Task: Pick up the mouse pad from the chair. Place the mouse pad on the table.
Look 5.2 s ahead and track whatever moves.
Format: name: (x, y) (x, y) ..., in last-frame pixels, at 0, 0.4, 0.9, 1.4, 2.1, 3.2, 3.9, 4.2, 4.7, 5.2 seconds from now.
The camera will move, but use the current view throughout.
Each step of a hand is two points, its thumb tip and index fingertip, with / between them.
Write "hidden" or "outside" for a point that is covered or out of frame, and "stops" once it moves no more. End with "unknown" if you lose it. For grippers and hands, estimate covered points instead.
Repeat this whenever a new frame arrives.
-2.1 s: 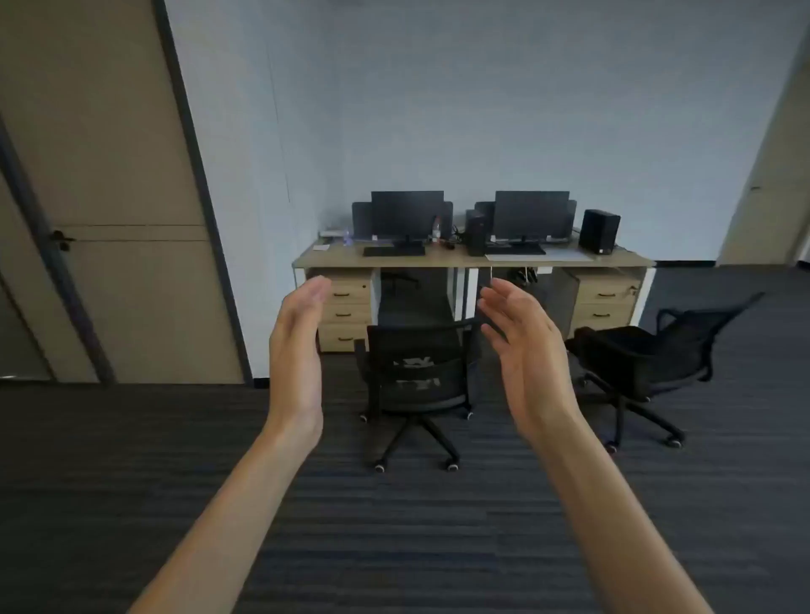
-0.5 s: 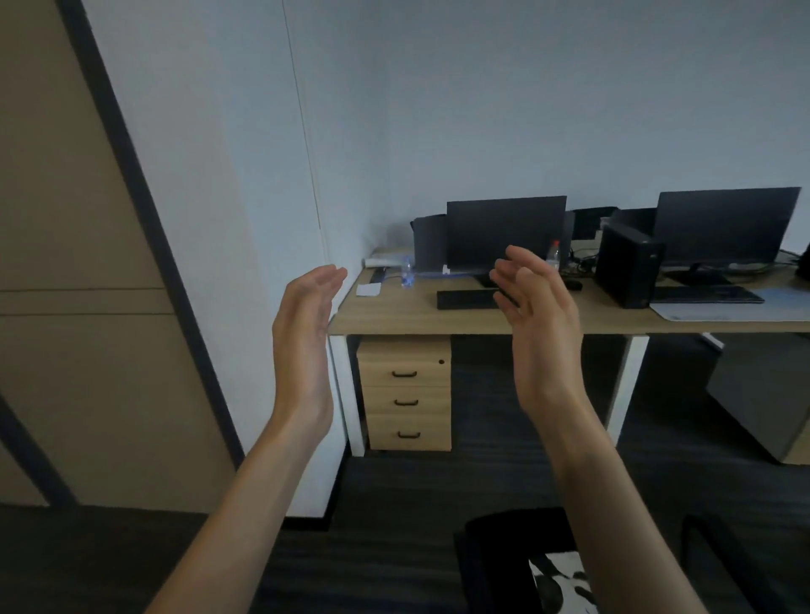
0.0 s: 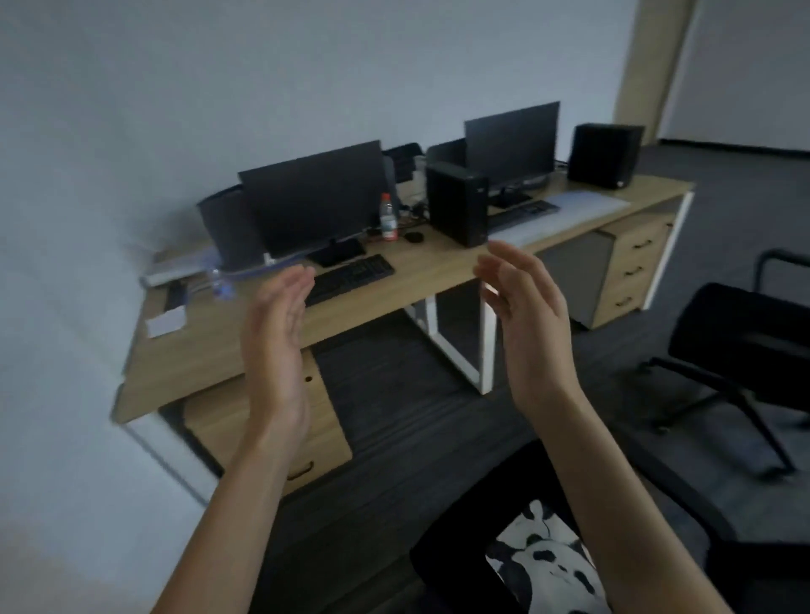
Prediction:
panda-print mouse pad: (552, 567) (552, 567) (552, 567) (550, 564) (547, 582) (557, 454) (430, 270) (379, 239) (377, 221) (400, 191)
left hand: (293, 280)/(314, 262) (464, 292)/(482, 284) (522, 414)/(536, 413) (524, 498)/(529, 499) (517, 517)/(516, 514) (512, 399)/(513, 393) (364, 240)/(362, 234) (322, 217)/(319, 212) (331, 204)/(330, 201) (358, 186)/(358, 181)
right hand: (495, 263)/(482, 242) (606, 327)/(603, 308) (625, 479)/(628, 467) (605, 572)/(614, 574) (595, 605)/outside (630, 470)/(631, 465) (501, 249)/(500, 248) (437, 219)/(440, 218) (424, 198)/(428, 198) (438, 170)/(437, 171)

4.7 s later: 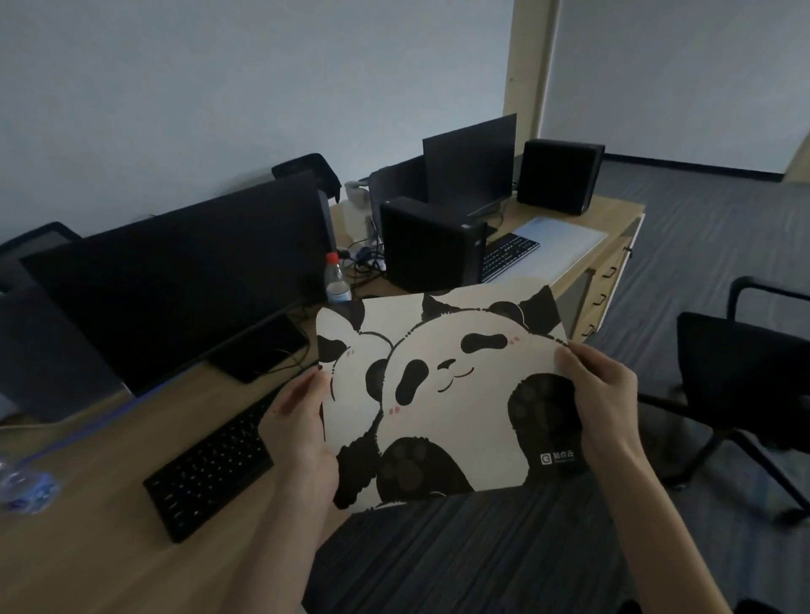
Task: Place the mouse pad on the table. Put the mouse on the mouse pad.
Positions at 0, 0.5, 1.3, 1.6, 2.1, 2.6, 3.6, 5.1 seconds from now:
panda-print mouse pad: (445, 396) (424, 272) (393, 306) (399, 324) (403, 333) stops
left hand: (331, 370)/(328, 363) (344, 278)/(345, 271) (345, 326)/(340, 330) (355, 346)/(349, 348) (365, 356)/(359, 355) (373, 337)/(357, 330) (405, 358)/(377, 360) (374, 298)/(375, 291)
right hand: (555, 347)/(549, 337) (484, 242)/(478, 241) (421, 278)/(418, 282) (423, 296)/(420, 302) (428, 312)/(423, 312) (403, 309)/(398, 296) (435, 327)/(432, 317) (362, 294)/(357, 294)

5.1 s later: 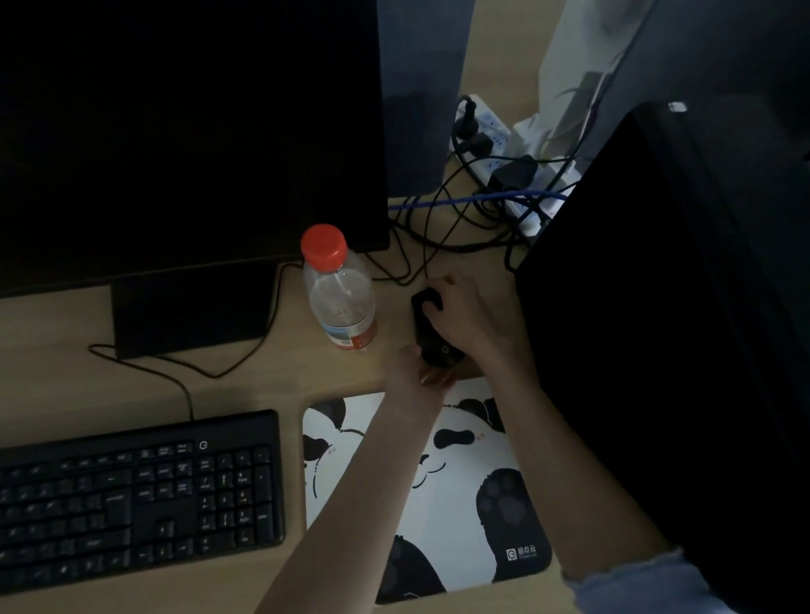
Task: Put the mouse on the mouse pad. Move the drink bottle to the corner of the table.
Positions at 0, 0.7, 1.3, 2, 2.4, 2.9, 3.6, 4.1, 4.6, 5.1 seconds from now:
black wired mouse: (437, 328) (425, 433) (419, 484) (419, 481) (419, 481) (419, 481) (419, 481) hidden hidden hidden
clear drink bottle with red cap: (339, 292) (339, 292) (339, 292) (339, 292) (340, 293) (174, 342) hidden hidden outside outside
left hand: (429, 352)/(437, 344) (416, 472)/(420, 450) (412, 537)/(420, 515) (346, 340)/(287, 288) (360, 334)/(332, 277) (235, 421)/(176, 308) unknown
right hand: (426, 302)/(425, 283) (415, 401)/(409, 375) (412, 453)/(403, 421) (364, 342)/(397, 267) (341, 336)/(341, 266) (180, 428)/(172, 273) unknown

